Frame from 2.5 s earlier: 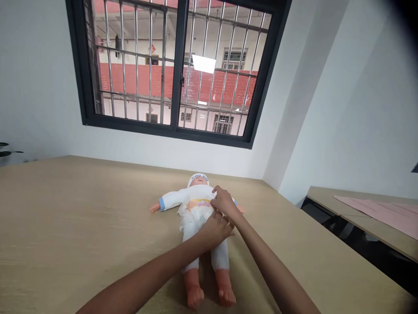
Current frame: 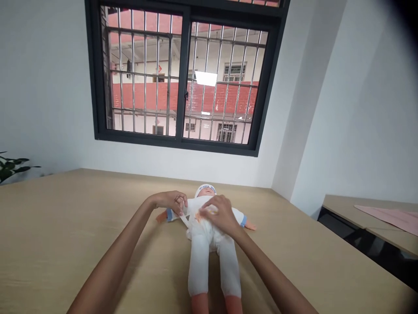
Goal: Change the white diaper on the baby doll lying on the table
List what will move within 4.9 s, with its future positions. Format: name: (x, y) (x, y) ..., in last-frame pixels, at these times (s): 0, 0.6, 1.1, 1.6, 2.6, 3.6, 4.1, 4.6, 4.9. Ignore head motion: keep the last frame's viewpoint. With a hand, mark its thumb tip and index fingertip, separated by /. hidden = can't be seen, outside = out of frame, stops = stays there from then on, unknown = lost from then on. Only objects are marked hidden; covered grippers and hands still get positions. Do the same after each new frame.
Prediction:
left hand: (180, 216)/(185, 208) (191, 227)/(193, 218) (198, 221)/(198, 221) (198, 220)/(198, 225) (190, 243)/(191, 240) (191, 232)/(191, 226) (196, 237)/(195, 232) (196, 238)/(198, 230) (196, 230)/(195, 222)

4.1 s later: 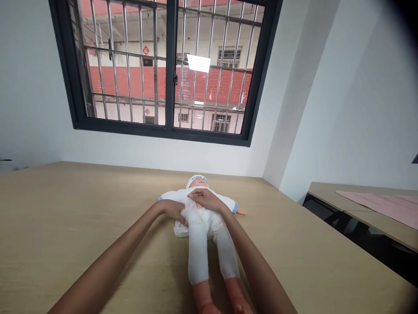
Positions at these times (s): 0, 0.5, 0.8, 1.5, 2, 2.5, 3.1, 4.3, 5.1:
left hand: (186, 228)/(185, 223) (186, 229)/(189, 221) (186, 221)/(186, 213) (187, 224)/(188, 216) (178, 211)/(177, 210) (185, 212)/(182, 213) (199, 197)/(196, 203) (195, 201)/(192, 206) (205, 203)/(201, 208)
right hand: (190, 197)/(189, 199) (192, 196)/(190, 199) (192, 196)/(190, 198) (192, 196)/(189, 199) (190, 199)/(189, 199) (188, 196)/(187, 191) (204, 207)/(202, 203) (171, 259)/(180, 250) (144, 291)/(153, 267)

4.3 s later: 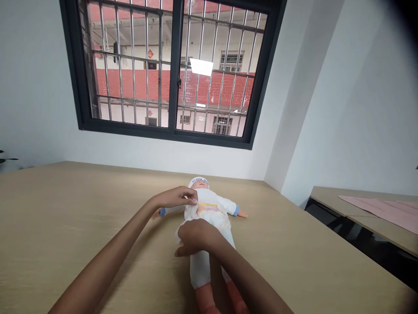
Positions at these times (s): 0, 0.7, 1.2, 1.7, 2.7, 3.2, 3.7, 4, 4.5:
left hand: (198, 203)/(195, 208) (207, 205)/(204, 210) (205, 206)/(201, 203) unknown
right hand: (173, 261)/(182, 251) (149, 292)/(157, 268) (149, 290)/(154, 264) unknown

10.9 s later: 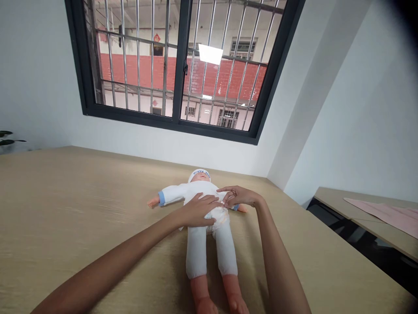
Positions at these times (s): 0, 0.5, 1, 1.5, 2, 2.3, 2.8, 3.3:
left hand: (214, 221)/(226, 206) (215, 221)/(225, 207) (216, 221)/(224, 207) (217, 212)/(221, 192) (202, 203)/(200, 200) (200, 203)/(201, 199) (200, 199)/(204, 196) (199, 197)/(203, 198)
right hand: (227, 206)/(217, 192) (227, 204)/(220, 195) (226, 204)/(220, 194) (220, 203)/(217, 194) (221, 201)/(219, 193) (219, 197)/(219, 193) (219, 197)/(220, 194) (220, 203)/(218, 195)

